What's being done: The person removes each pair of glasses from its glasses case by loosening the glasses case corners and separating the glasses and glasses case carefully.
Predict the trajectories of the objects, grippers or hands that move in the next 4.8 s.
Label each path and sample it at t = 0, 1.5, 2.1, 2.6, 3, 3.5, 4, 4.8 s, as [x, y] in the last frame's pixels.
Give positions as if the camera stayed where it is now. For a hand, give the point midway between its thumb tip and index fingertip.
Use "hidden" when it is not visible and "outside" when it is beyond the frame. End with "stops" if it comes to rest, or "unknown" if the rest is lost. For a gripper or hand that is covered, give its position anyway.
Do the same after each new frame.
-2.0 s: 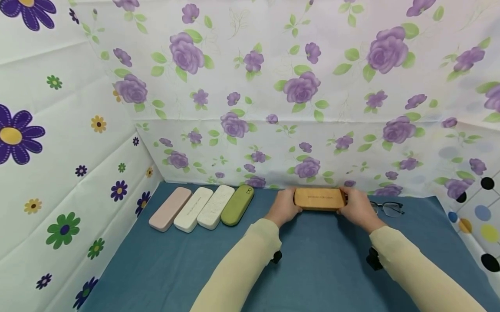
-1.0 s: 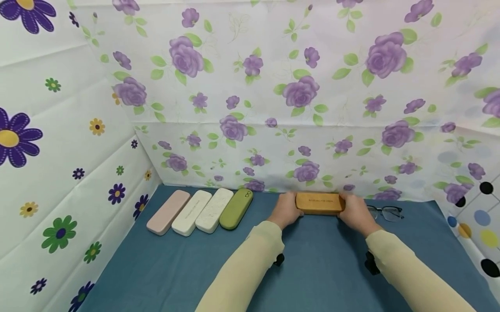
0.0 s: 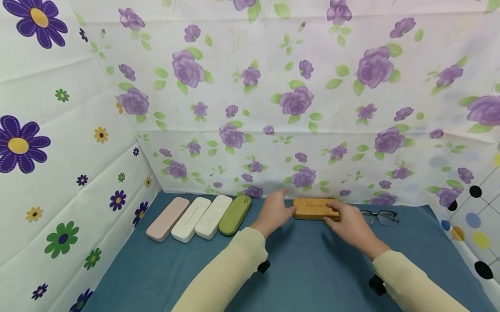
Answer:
green glasses case: [235, 215] [241, 208] [257, 218] [279, 225] [295, 239] [304, 247] [302, 247] [297, 246]
left hand: [288, 198] [235, 216] [250, 223] [268, 227] [283, 238] [291, 244] [291, 245] [277, 244]
right hand: [319, 210] [308, 239] [309, 237] [313, 234] [311, 237] [304, 242] stops

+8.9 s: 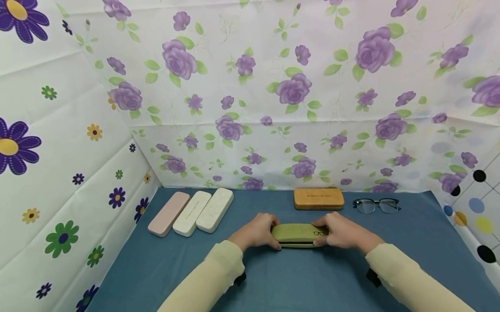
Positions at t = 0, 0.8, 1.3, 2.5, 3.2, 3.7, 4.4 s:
right hand: [306, 231] [306, 230] [306, 229] [308, 223] [308, 219] [300, 240] [289, 235]

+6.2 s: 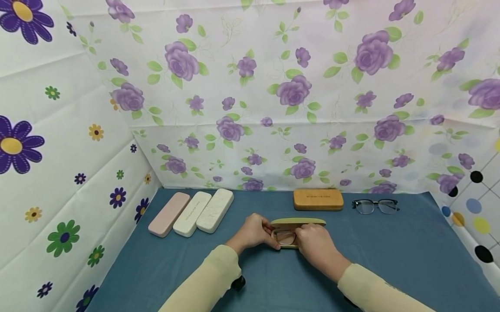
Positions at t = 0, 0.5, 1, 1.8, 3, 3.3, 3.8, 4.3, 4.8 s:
brown-framed glasses: [291, 237] [296, 237] [309, 238] [350, 199] [387, 218] [384, 218] [379, 218] stops
right hand: [294, 236] [297, 236] [308, 234] [349, 198] [383, 216] [379, 216] [373, 216] stops

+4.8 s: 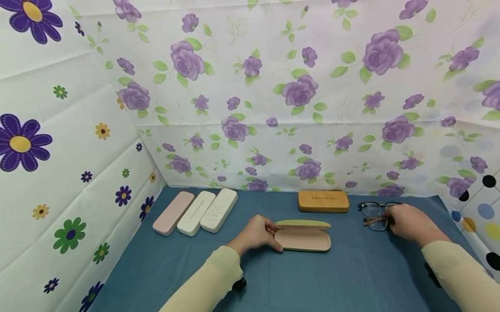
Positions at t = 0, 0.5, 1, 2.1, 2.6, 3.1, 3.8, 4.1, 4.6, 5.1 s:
left hand: [277, 239] [277, 238] [277, 238] [277, 239] [277, 230] [278, 221] [278, 223] stops
right hand: [378, 221] [375, 223] [343, 210] [317, 221] [317, 222] [317, 222] [317, 224] stops

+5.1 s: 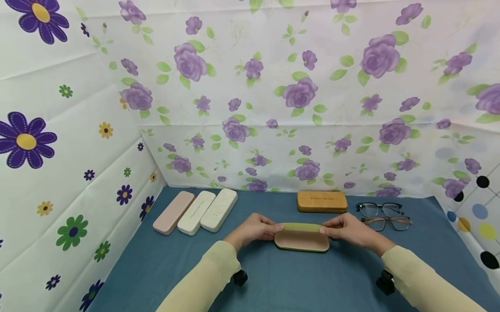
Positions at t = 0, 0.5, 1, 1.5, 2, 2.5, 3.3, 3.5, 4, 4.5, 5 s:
green glasses case: [302, 237] [302, 237] [301, 237] [302, 239] [302, 239] [303, 239] [323, 219] stops
left hand: [277, 225] [277, 226] [277, 227] [278, 236] [280, 236] [280, 236] [300, 218] [303, 218] stops
right hand: [317, 227] [317, 228] [317, 229] [316, 236] [315, 236] [315, 237] [335, 218] stops

